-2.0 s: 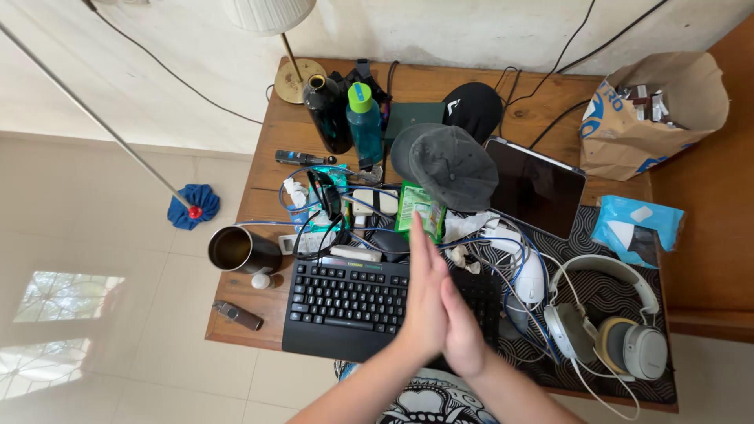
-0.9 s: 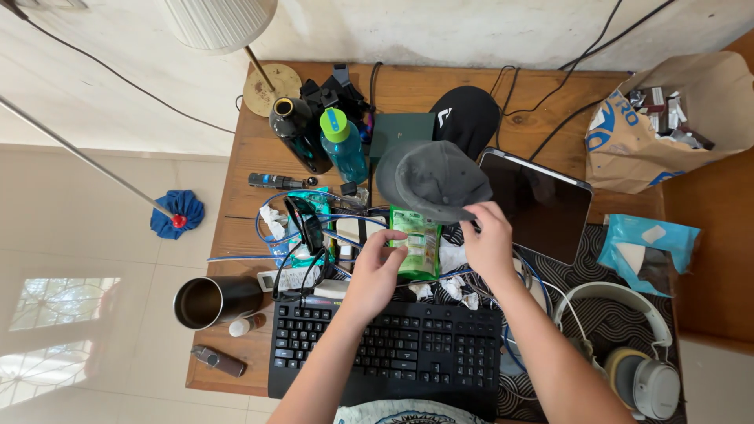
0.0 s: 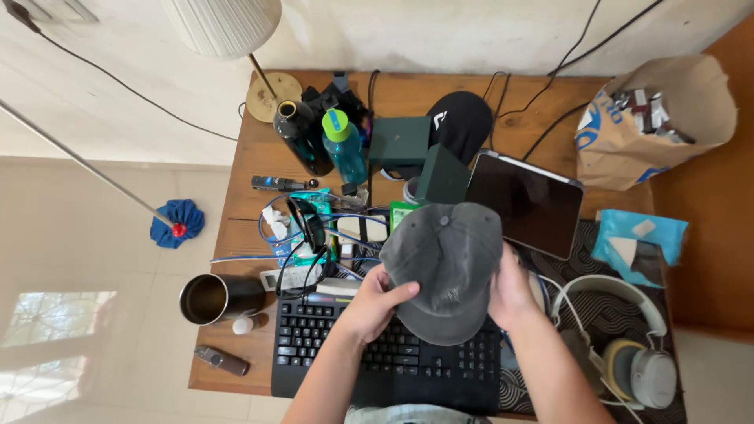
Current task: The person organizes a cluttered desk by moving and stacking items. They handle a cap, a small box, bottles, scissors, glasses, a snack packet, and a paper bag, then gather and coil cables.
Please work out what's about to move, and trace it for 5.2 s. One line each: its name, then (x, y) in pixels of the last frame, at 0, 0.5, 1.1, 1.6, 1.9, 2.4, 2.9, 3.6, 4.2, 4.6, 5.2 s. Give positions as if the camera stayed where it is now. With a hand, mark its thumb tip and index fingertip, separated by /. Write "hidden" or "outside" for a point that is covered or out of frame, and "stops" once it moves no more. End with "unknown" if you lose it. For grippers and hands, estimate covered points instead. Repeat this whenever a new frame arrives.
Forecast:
gray baseball cap: (442, 269) (417, 268) (415, 253) (406, 239) (409, 229) (409, 213) (404, 218) (405, 230) (393, 245) (390, 237) hidden
black baseball cap with white logo: (458, 124) (458, 124) (458, 124) (458, 124) (458, 124) (458, 124) (456, 122) (483, 88) (458, 146) (471, 160) (414, 230)
left hand: (421, 286)/(420, 266) (373, 255)/(397, 238) (369, 241)/(392, 231) (363, 238)/(385, 222) (365, 228)/(387, 212) (364, 214)/(386, 198) (361, 219)/(379, 205) (359, 227)/(380, 211) (352, 242)/(376, 229) (357, 234)/(383, 218) (376, 238)/(396, 225)
right hand: (493, 239)/(475, 233) (446, 281)/(461, 241) (450, 249)/(455, 219) (466, 214)/(444, 205) (455, 187)/(454, 179) (444, 140)/(442, 148) (452, 148)/(449, 146) (476, 120)/(471, 111) (474, 109)/(480, 117) (534, 117)/(536, 126) (468, 209)/(476, 180)

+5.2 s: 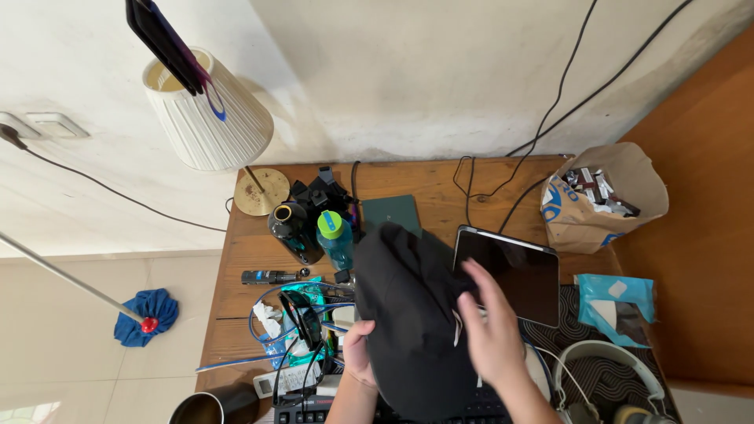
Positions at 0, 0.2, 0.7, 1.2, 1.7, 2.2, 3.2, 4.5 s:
black baseball cap with white logo: (415, 318) (416, 319) (430, 282) (434, 265) (461, 237) (442, 213) (429, 187) (433, 179)
dark green box: (423, 225) (423, 225) (423, 225) (423, 225) (423, 225) (434, 215) (439, 191) (433, 196)
left hand: (373, 324)/(392, 307) (379, 326)/(399, 305) (394, 276)/(402, 266) (403, 267)/(410, 246) (433, 244)/(420, 214) (432, 249)/(417, 229) (430, 256)/(405, 233) (430, 259)/(406, 234)
right hand: (465, 296)/(467, 265) (454, 302)/(445, 297) (470, 261)/(463, 255) (470, 266)/(459, 268) (490, 230)/(490, 230) (470, 205)/(468, 202) (455, 184)/(473, 182) (422, 218)/(432, 196)

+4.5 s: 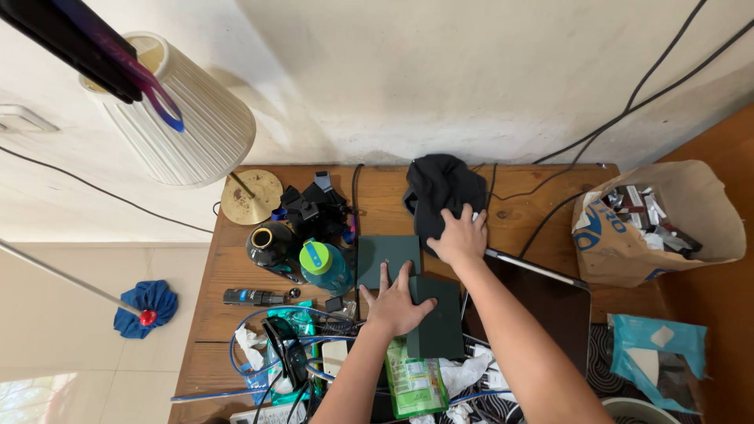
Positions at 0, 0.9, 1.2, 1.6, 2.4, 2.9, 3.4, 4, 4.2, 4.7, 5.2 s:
dark green box: (435, 317) (425, 300) (417, 283) (435, 281) (431, 305) (435, 272) (402, 256) (387, 238) (384, 229) (385, 199) (385, 198)
left hand: (436, 301)/(410, 264) (404, 276)/(395, 273) (387, 272)/(381, 262) (403, 276)/(392, 256) (425, 272)/(429, 278) (376, 289)/(375, 278) (387, 280)/(366, 266) (385, 263)/(358, 243) (378, 269)/(355, 231) (376, 233)/(355, 201) (398, 262)/(380, 238)
right hand: (430, 240)/(443, 214) (450, 300)/(450, 283) (444, 293)/(439, 287) (478, 283)/(461, 275) (461, 304)/(453, 286) (457, 286)/(465, 273) (423, 261)/(434, 250) (409, 260)/(420, 235) (401, 249)/(416, 226) (405, 221)/(418, 201) (409, 251)/(408, 238)

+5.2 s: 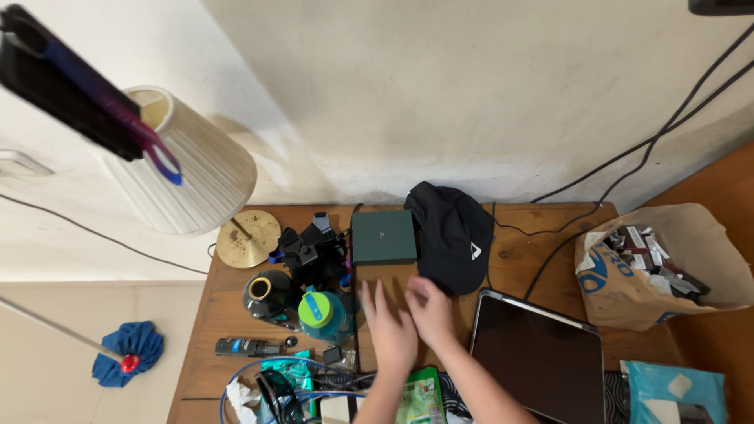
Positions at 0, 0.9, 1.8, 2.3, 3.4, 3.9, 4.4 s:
small round clear jar: (402, 348) (402, 337) (422, 330) (435, 334) stops
black metal bottle: (272, 298) (272, 298) (272, 298) (272, 298) (282, 293) (266, 284) (215, 288)
teal bottle with green lid: (323, 317) (323, 317) (323, 317) (323, 317) (328, 323) (329, 308) (269, 294)
left hand: (398, 306)/(379, 281) (409, 348)/(395, 314) (426, 347)/(415, 308) (427, 356)/(410, 312) (301, 322)/(245, 292) (287, 290)/(238, 267) (235, 289)/(183, 263)
right hand: (408, 293)/(407, 279) (431, 335)/(427, 323) (434, 348)/(439, 312) (451, 354)/(455, 329) (323, 339)/(340, 285) (321, 325)/(343, 281) (265, 307)/(287, 259)

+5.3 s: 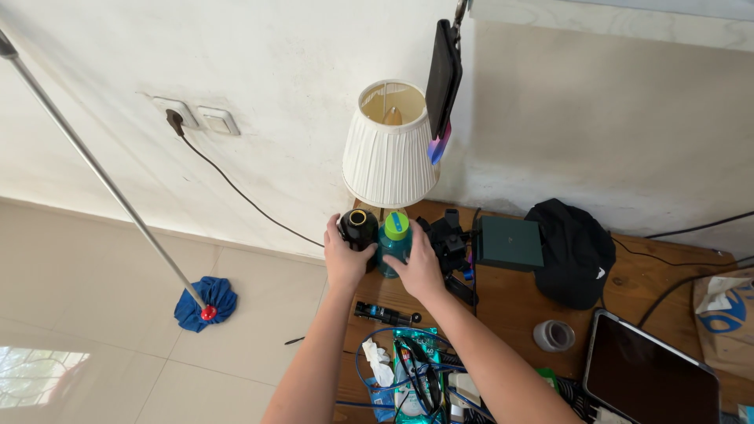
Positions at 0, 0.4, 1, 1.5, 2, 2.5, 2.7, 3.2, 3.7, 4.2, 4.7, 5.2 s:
blue and red lanyard: (467, 265) (461, 266) (459, 277) (504, 302) (492, 322) (460, 312) (473, 306) (478, 283) (486, 297) (473, 314) (508, 312) (516, 312)
left hand: (375, 246)/(338, 215) (368, 267)/(333, 246) (383, 288)/(377, 289) (481, 311)/(472, 264) (477, 284)/(487, 287) (426, 279)/(435, 276) (439, 278)/(449, 280) (422, 241)/(436, 230) (392, 278)/(397, 260) (393, 259)/(389, 277) (428, 294)/(439, 309) (521, 315)/(514, 333)
right hand: (386, 256)/(410, 219) (451, 276)/(454, 276) (461, 276)/(459, 275) (509, 260)/(521, 274) (490, 299)/(491, 282) (475, 357)/(480, 368) (490, 325)/(492, 339) (532, 308)/(531, 323) (596, 314)/(597, 316) (534, 367)/(526, 364) (565, 336)/(566, 326) (524, 319)/(508, 312)

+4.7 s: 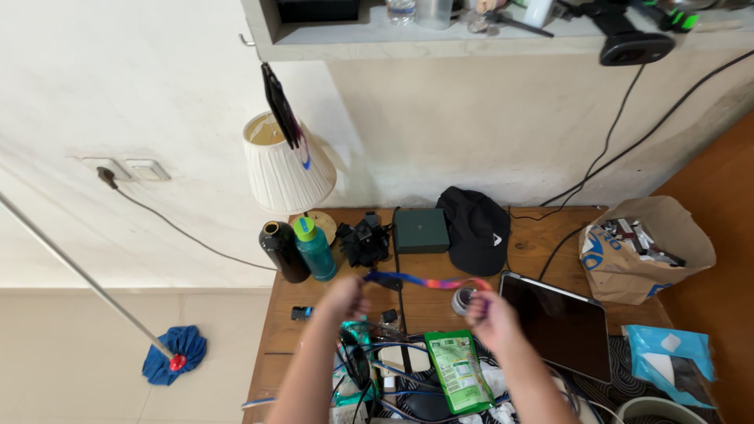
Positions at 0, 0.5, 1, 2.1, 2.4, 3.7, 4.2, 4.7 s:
blue and red lanyard: (424, 283) (427, 280) (416, 301) (386, 301) (363, 299) (293, 292) stops
black and blue flashlight-like stick: (304, 313) (304, 313) (304, 313) (304, 313) (304, 313) (304, 313) (331, 306) (325, 277)
left hand: (356, 281)/(368, 292) (430, 281)/(432, 299) (421, 254)/(412, 272) (405, 294)/(391, 302) (378, 319)/(367, 318) (319, 297)/(323, 299) (321, 321)/(330, 302) (344, 296)/(335, 287)
right hand: (476, 294)/(476, 286) (432, 283)/(424, 283) (415, 291)/(404, 295) (397, 292)/(394, 297) (377, 301)/(382, 302) (380, 308)/(376, 307) (393, 308)/(388, 308) (392, 307)/(388, 307)

